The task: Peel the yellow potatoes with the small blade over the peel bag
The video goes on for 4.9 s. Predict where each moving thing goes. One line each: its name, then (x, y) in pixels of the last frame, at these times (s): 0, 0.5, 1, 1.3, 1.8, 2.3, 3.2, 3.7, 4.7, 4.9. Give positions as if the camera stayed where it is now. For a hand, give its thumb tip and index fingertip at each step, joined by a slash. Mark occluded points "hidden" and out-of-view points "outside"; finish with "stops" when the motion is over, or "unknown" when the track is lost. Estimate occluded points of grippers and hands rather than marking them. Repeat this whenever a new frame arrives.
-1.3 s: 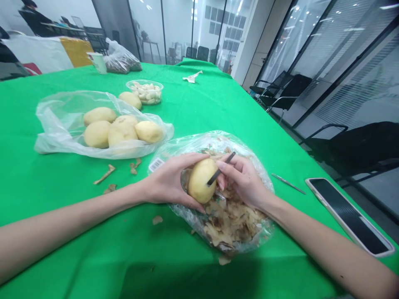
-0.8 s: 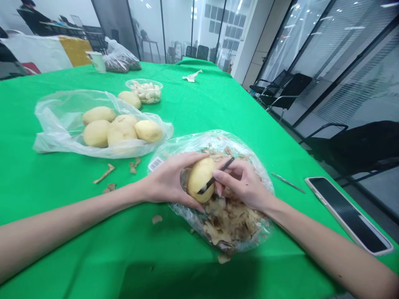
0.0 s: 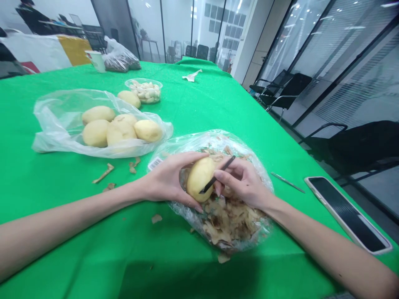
small dark blade: (218, 174) (219, 174) (220, 175) (218, 180) (220, 179) (222, 174) (234, 156) (222, 162) (218, 166) (219, 166)
right hand: (212, 173)/(218, 185) (214, 174)/(218, 184) (215, 174)/(219, 182) (208, 186)/(216, 195) (212, 181)/(216, 189) (216, 175)/(215, 185) (227, 156)/(225, 159) (220, 157)/(218, 165) (213, 162)/(214, 169) (214, 161)/(214, 167)

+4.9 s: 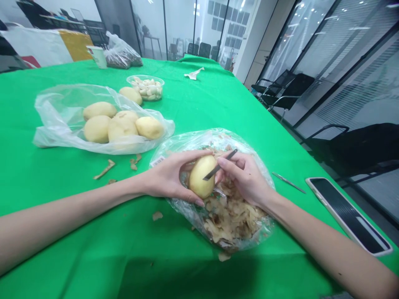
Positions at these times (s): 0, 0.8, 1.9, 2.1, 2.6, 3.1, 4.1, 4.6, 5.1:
right hand: (216, 159)/(215, 166) (215, 160)/(217, 169) (215, 165)/(215, 170) (214, 166)/(214, 174) (215, 166)/(216, 171) (217, 165)/(217, 171) (219, 163)/(218, 169) (215, 168)/(217, 173) (217, 168)/(219, 174)

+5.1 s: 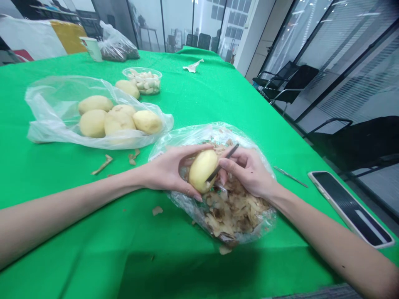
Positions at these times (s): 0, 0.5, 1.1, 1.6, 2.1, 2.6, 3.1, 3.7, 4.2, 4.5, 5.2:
small dark blade: (223, 163) (222, 166) (222, 162) (219, 167) (222, 169) (223, 168) (221, 174) (242, 142) (242, 133) (246, 142) (238, 147)
left hand: (201, 201)/(220, 148) (199, 203)/(220, 148) (200, 201)/(220, 148) (200, 201)/(220, 148) (201, 201)/(220, 148) (199, 204)/(220, 149) (200, 203)/(217, 149) (205, 198)/(208, 143) (204, 202)/(213, 146) (204, 205)/(212, 150) (204, 204)/(214, 151)
right hand: (217, 162)/(219, 168) (215, 166)/(219, 175) (215, 161)/(217, 167) (213, 165)/(218, 180) (214, 175)/(217, 176) (216, 171)/(218, 176) (214, 183)/(222, 192) (240, 136)/(238, 146) (253, 126)/(233, 124) (259, 122)/(234, 117) (247, 125)/(224, 122)

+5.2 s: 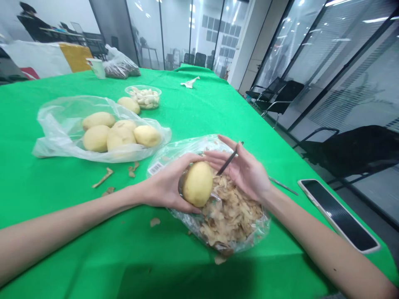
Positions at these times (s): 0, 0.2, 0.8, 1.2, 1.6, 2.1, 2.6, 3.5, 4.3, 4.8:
small dark blade: (230, 159) (238, 153) (223, 157) (223, 158) (222, 159) (221, 160) (222, 159) (222, 161) stops
right hand: (238, 140)/(217, 137) (250, 135)/(230, 128) (230, 144)/(219, 156) (225, 147)/(221, 159) (220, 148)/(217, 163) (219, 148)/(216, 164) (221, 149)/(217, 164) stops

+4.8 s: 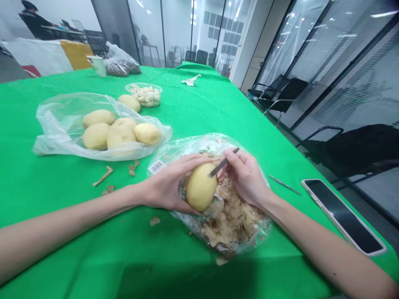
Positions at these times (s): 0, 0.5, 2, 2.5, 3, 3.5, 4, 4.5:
small dark blade: (224, 162) (220, 164) (221, 168) (236, 160) (240, 160) (225, 157) (222, 159) (221, 160)
right hand: (223, 149)/(220, 164) (221, 152)/(218, 168) (221, 155)/(218, 170) (232, 148)/(232, 167) (239, 149)/(236, 164) (230, 145)/(226, 156) (221, 147)/(221, 158) (220, 147)/(221, 160)

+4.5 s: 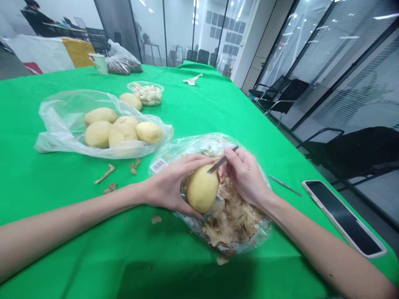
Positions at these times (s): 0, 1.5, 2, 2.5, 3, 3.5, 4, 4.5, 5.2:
right hand: (222, 147)/(222, 160) (227, 146)/(225, 158) (231, 143)/(231, 155) (227, 145)/(226, 160) (227, 146)/(227, 160) (224, 150)/(223, 163) (226, 150)/(224, 163) (223, 153)/(222, 166) (223, 152)/(223, 167)

